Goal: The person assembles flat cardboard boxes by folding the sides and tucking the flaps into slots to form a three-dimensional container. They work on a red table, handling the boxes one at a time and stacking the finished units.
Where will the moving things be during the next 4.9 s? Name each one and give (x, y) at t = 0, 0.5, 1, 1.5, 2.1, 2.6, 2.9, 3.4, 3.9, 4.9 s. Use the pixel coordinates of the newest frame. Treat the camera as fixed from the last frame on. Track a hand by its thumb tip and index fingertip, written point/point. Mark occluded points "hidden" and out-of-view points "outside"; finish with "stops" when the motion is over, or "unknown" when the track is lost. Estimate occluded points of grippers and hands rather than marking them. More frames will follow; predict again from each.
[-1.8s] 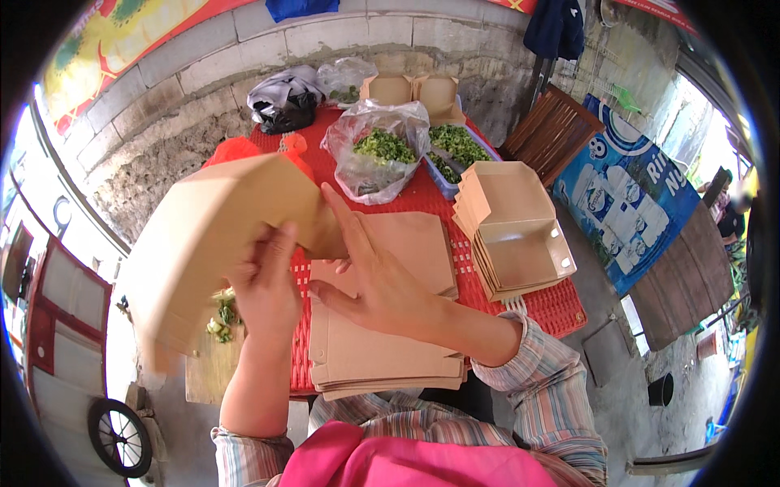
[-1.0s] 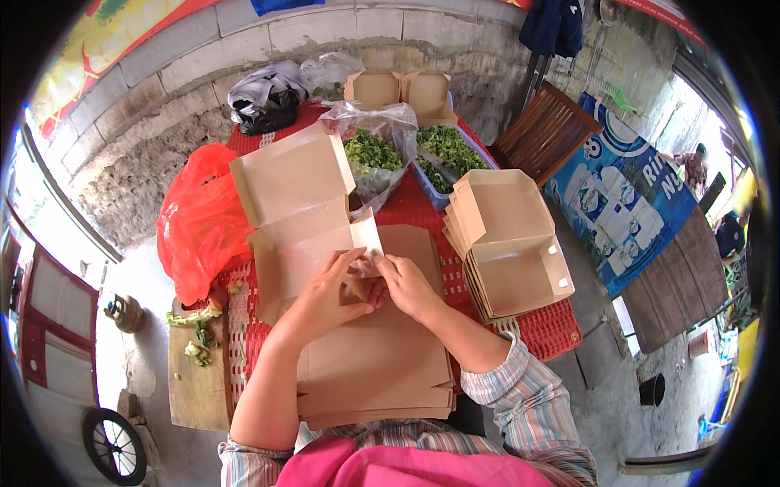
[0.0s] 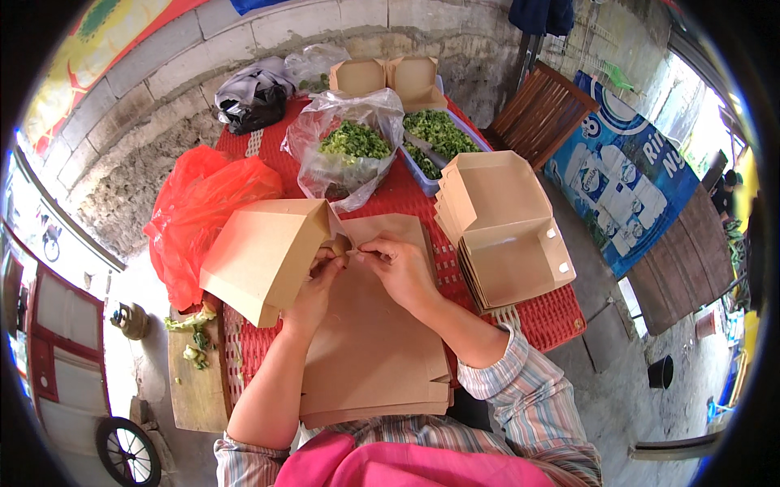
brown cardboard clamshell box: (274, 253) (274, 255) (268, 265) (276, 277) (276, 274) (263, 263) (258, 264) (283, 276) (283, 280) (268, 260)
left hand: (338, 263)/(336, 258) (343, 263)/(341, 260) (335, 260)/(333, 247) (337, 268)/(332, 253) (334, 268)/(337, 254) (300, 259)/(295, 242) (284, 252)/(270, 239) (324, 272)/(310, 248) (322, 265)/(310, 245) (311, 271)/(303, 256)
right hand: (360, 257)/(361, 249) (360, 258)/(360, 248) (364, 257)/(360, 248) (358, 266)/(354, 257) (355, 280)/(350, 253) (362, 273)/(326, 233) (354, 276)/(319, 244) (360, 255)/(365, 251) (354, 258)/(358, 253) (349, 268)/(351, 258)

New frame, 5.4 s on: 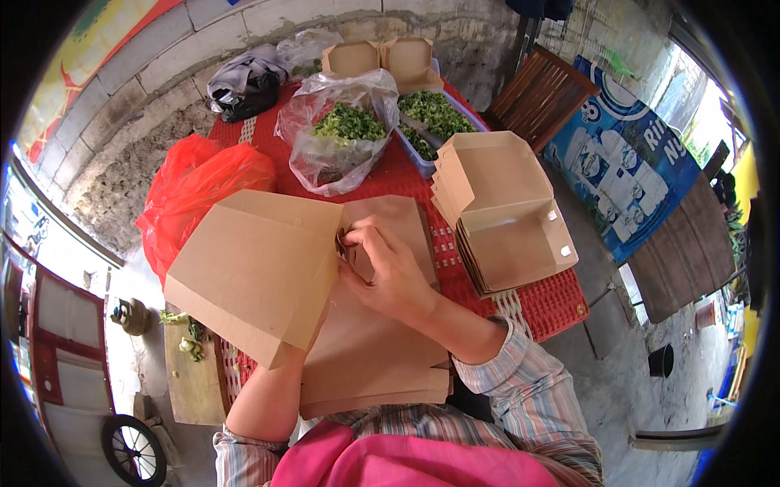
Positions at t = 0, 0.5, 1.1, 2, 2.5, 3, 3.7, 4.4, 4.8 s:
brown cardboard clamshell box: (260, 270) (337, 236) (277, 225) (303, 279) (308, 285) (312, 285) (309, 281) (295, 277) (293, 278)
left hand: (316, 262)/(309, 245) (351, 276)/(349, 255) (284, 242)/(282, 225) (249, 252)/(255, 249) (325, 249)/(318, 247) (327, 246)/(322, 244) (326, 245)/(321, 242) (324, 248)/(321, 237) (329, 248)/(321, 234)
right hand: (342, 255)/(349, 238) (387, 207)/(393, 191) (336, 267)/(342, 196) (342, 274)/(319, 232) (345, 246)/(346, 224) (350, 237)/(353, 230) (345, 245)/(347, 237) (350, 246)/(355, 237) (347, 247)/(347, 239)

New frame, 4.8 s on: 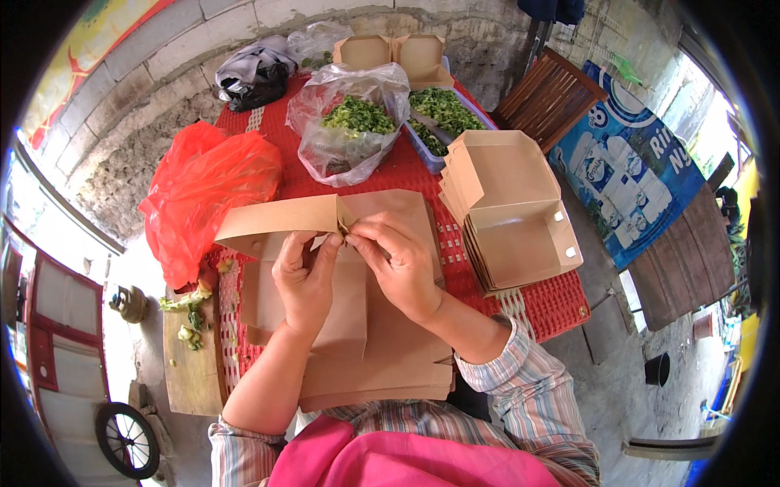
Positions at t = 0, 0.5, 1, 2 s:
brown cardboard clamshell box: (299, 268) (288, 265) (311, 267) (330, 269)
left hand: (336, 239)/(328, 225) (324, 246)/(331, 227) (351, 260)/(365, 234) (396, 279)/(373, 257)
right hand: (354, 239)/(355, 230) (350, 246)/(353, 228) (380, 217)/(395, 220) (383, 217)/(394, 234)

